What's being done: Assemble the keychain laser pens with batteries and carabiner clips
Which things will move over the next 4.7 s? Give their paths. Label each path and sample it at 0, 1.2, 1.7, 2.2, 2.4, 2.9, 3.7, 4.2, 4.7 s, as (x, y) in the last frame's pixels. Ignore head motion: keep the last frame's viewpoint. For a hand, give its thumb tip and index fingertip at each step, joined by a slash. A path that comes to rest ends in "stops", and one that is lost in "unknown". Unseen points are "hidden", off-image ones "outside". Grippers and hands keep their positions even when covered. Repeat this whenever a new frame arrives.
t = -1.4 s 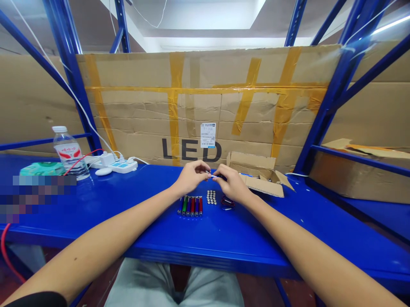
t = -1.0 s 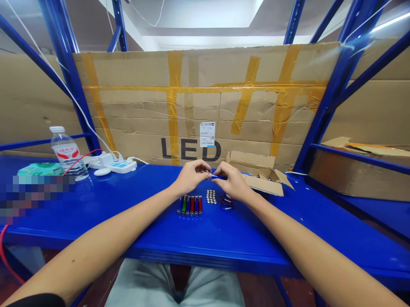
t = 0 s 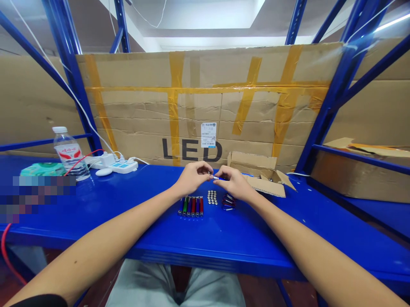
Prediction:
blue laser pen: (218, 178) (220, 178) (223, 177) (224, 176) (225, 176) (214, 171) (215, 175) (219, 175) (218, 177)
left hand: (211, 177)/(212, 173) (215, 164)/(216, 163) (273, 174)/(275, 169) (273, 156)/(271, 158) (240, 156)/(241, 157) (213, 170)/(214, 173) (213, 174)/(213, 176) (214, 174)/(214, 177) (214, 176)/(215, 179)

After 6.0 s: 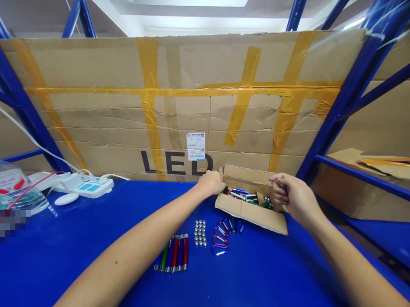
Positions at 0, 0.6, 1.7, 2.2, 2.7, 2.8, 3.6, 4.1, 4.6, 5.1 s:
small open cardboard box of pen parts: (250, 200) (230, 196) (227, 194) (225, 196) stops
left hand: (224, 186)/(218, 180) (201, 179)/(200, 168) (202, 184)/(200, 184) (212, 197)/(217, 190) (211, 184)/(212, 184) (213, 186)/(213, 187) (220, 193)/(221, 200) (219, 195)/(220, 195) (232, 197)/(235, 201) (235, 202)/(237, 205)
right hand: (274, 181)/(273, 182) (260, 189)/(260, 202) (256, 191)/(255, 198) (254, 191)/(255, 197) stops

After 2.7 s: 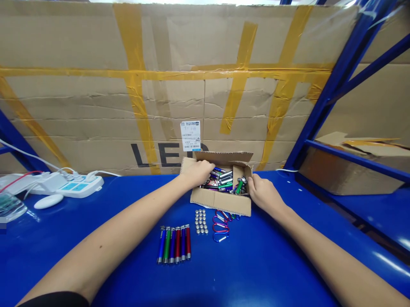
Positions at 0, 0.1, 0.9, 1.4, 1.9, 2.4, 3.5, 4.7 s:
left hand: (209, 173)/(210, 173) (210, 175)/(211, 176) (218, 182)/(220, 188) (218, 183)/(218, 184) (231, 183)/(233, 187) (234, 189)/(235, 191) (247, 168)/(246, 171) (237, 193)/(234, 196)

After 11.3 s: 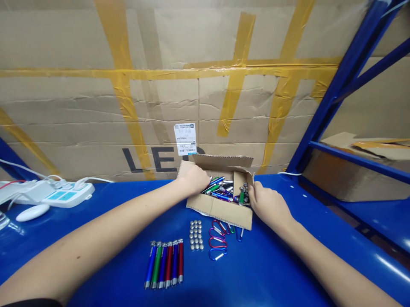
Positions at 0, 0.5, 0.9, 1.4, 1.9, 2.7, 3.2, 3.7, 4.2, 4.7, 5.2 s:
blue laser pen: hidden hidden hidden hidden hidden (192, 209) (182, 216) (188, 216) (189, 212) (190, 215) (192, 221)
small open cardboard box of pen parts: (222, 189) (222, 191) (227, 190) (255, 189) (267, 219) stops
small silver end cap: hidden hidden (178, 176) (159, 204) (162, 204) (166, 202) (176, 211) (178, 210) (181, 210) (183, 212) (185, 218)
left hand: (202, 184)/(201, 189) (202, 186)/(202, 186) (180, 175)/(175, 177) (161, 197)/(165, 195) (175, 210)/(181, 209) (174, 206)/(171, 204) (184, 219)/(178, 217) (184, 215)/(191, 206) (179, 209)/(180, 207) (182, 212)/(184, 213) (186, 216)/(187, 220)
right hand: (251, 188)/(254, 192) (253, 188)/(256, 193) (260, 187)/(260, 194) (284, 195)/(286, 205) (263, 202)/(254, 199) (188, 215)/(187, 207) (181, 225)/(177, 220) (182, 224)/(177, 215) (185, 221)/(182, 210) (189, 218)/(186, 215) (191, 225)/(188, 227)

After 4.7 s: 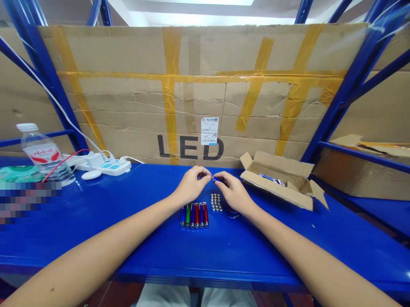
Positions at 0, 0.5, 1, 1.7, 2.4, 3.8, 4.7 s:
blue laser pen: (216, 179) (219, 181) (222, 183) (221, 184) (221, 184) (220, 186) (222, 188)
small silver end cap: (211, 177) (213, 180) (216, 182) (215, 182) (215, 183) hidden (219, 186)
left hand: (211, 176)/(212, 178) (214, 179)/(214, 182) (216, 181)/(216, 183) (215, 182)/(216, 184) (215, 182)/(216, 185) (216, 185)/(217, 189) (219, 186)/(219, 189)
right hand: (215, 181)/(212, 179) (219, 183)/(216, 184) (219, 185)/(221, 184) (218, 189)/(218, 184) (218, 186)/(216, 183) (217, 186)/(217, 191) (217, 189)/(222, 198)

